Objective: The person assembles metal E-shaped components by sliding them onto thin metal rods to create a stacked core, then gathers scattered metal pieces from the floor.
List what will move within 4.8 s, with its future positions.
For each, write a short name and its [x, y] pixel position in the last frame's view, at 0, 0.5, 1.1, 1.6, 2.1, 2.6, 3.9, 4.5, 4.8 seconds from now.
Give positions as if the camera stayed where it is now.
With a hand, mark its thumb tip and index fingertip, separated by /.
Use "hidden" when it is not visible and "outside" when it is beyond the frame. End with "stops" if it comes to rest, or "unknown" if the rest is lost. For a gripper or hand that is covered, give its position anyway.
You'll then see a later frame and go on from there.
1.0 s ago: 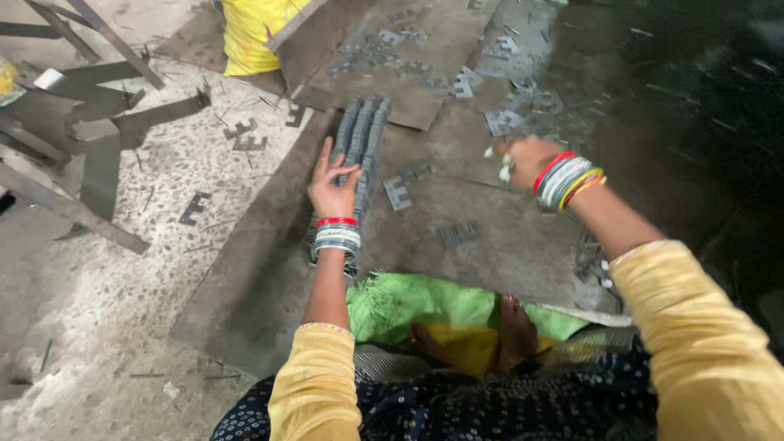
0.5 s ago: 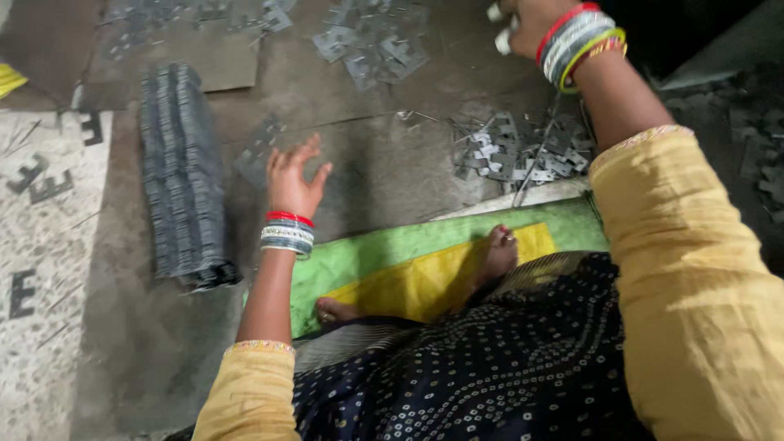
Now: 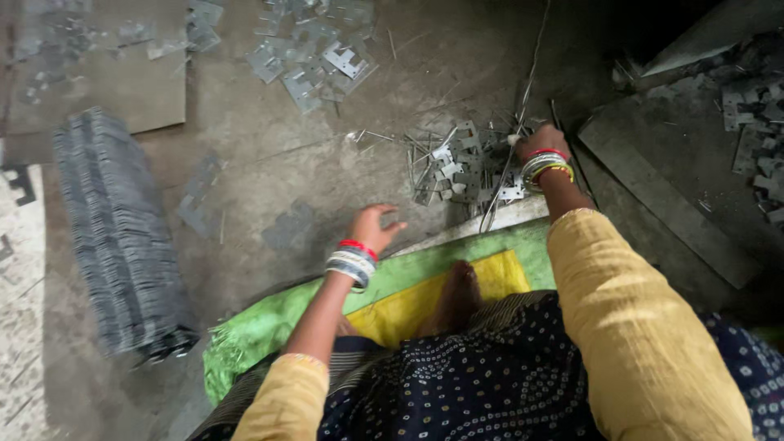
bunch of loose E-shaped metal plates: [466, 165] [466, 165] [488, 172] [480, 169] [480, 169] [471, 165] [453, 154] [453, 159] [457, 159]
long thin metal wire: [526, 98] [536, 94] [555, 90] [563, 87] [554, 84] [521, 83] [503, 69] stops
left hand: [405, 224]/[395, 207] [485, 183]/[461, 164] [457, 178]/[446, 173] [434, 172]/[425, 174] [455, 173]/[446, 177] [464, 173]/[453, 170] [448, 169]/[436, 160] stops
right hand: [521, 146]/[538, 144] [521, 144]/[540, 136] [541, 136]/[546, 128] [526, 151]/[536, 144] [529, 156]/[539, 139] [502, 163]/[502, 148] [484, 153]/[483, 144] [508, 170]/[501, 165] [505, 158]/[514, 153]

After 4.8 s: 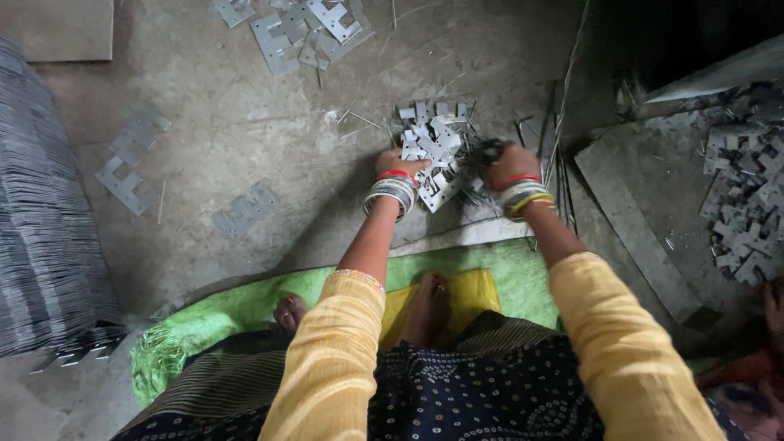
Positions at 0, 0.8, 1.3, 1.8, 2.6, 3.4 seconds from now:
bunch of loose E-shaped metal plates: [439, 149] [421, 144] [421, 133] [393, 80] [129, 105] [34, 127]
left hand: [427, 165]/[414, 158] [427, 168]/[414, 153] [425, 164]/[409, 144] [397, 102]/[378, 70] [159, 147]/[127, 120] [60, 153]/[41, 147]
right hand: [496, 162]/[505, 155] [463, 155]/[456, 135] [439, 156]/[444, 143] [421, 86]/[427, 67] [191, 123]/[180, 110] [81, 133]/[53, 119]

